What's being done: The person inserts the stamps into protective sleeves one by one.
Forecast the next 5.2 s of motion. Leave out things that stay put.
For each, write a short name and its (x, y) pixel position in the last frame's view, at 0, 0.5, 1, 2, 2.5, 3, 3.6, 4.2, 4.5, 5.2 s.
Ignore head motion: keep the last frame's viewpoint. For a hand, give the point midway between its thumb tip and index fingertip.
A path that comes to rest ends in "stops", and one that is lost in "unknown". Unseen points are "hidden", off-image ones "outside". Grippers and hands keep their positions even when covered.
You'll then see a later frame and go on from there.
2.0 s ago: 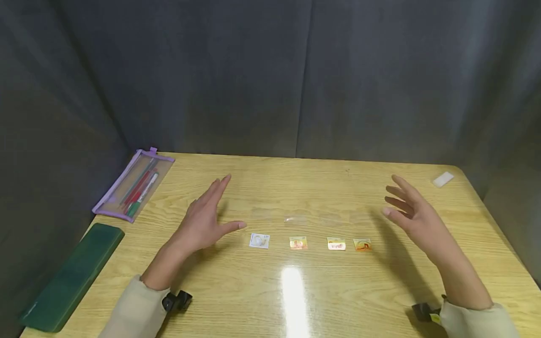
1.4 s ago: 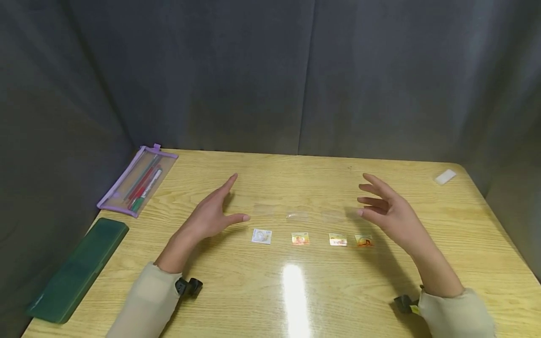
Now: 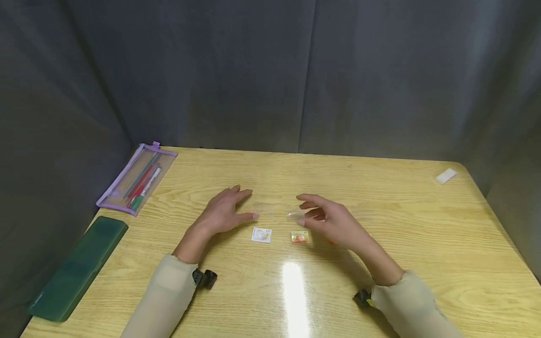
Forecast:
white postage stamp: (262, 235) (262, 235) (262, 235) (261, 234) (266, 234) (287, 204) (298, 186) (309, 184) stops
clear plastic stamp sleeve: (266, 208) (266, 208) (266, 208) (266, 208) (266, 207) (275, 190) (276, 186) (283, 183) stops
left hand: (256, 200) (261, 201) (263, 203) (261, 208) (261, 207) (277, 191) (279, 186) (281, 183) stops
right hand: (297, 207) (278, 218) (269, 227) (266, 232) (272, 231) (291, 206) (301, 187) (311, 181) stops

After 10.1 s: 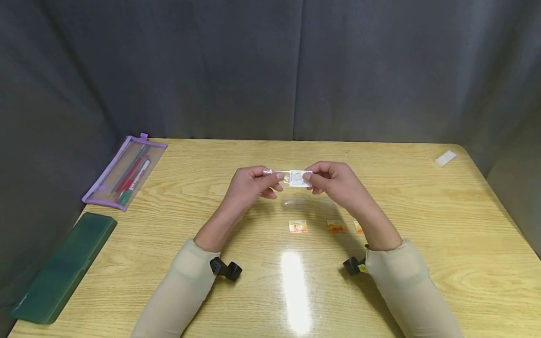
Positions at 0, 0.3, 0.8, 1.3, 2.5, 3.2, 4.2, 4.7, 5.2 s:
white postage stamp: (301, 178) (301, 179) (302, 178) (302, 180) (303, 181) (303, 181) (303, 180) (303, 179) (306, 169)
right hand: (304, 177) (303, 178) (304, 175) (304, 177) (305, 178) (305, 177) (305, 177) (306, 175) (307, 167)

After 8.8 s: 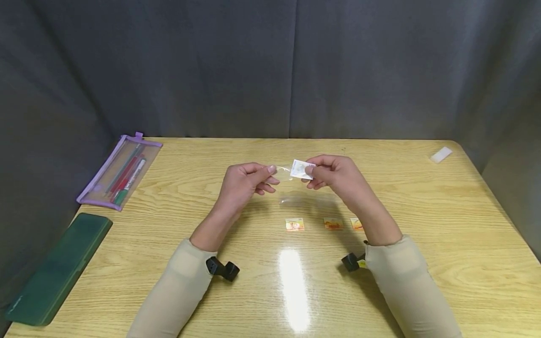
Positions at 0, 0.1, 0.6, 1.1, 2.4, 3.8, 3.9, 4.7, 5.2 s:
white postage stamp: (303, 170) (303, 169) (303, 168) (306, 164) (298, 175) (299, 175) (298, 174) (297, 178) (295, 181)
right hand: (305, 168) (304, 168) (305, 167) (307, 163) (300, 174) (300, 173) (300, 173) (299, 177) (297, 179)

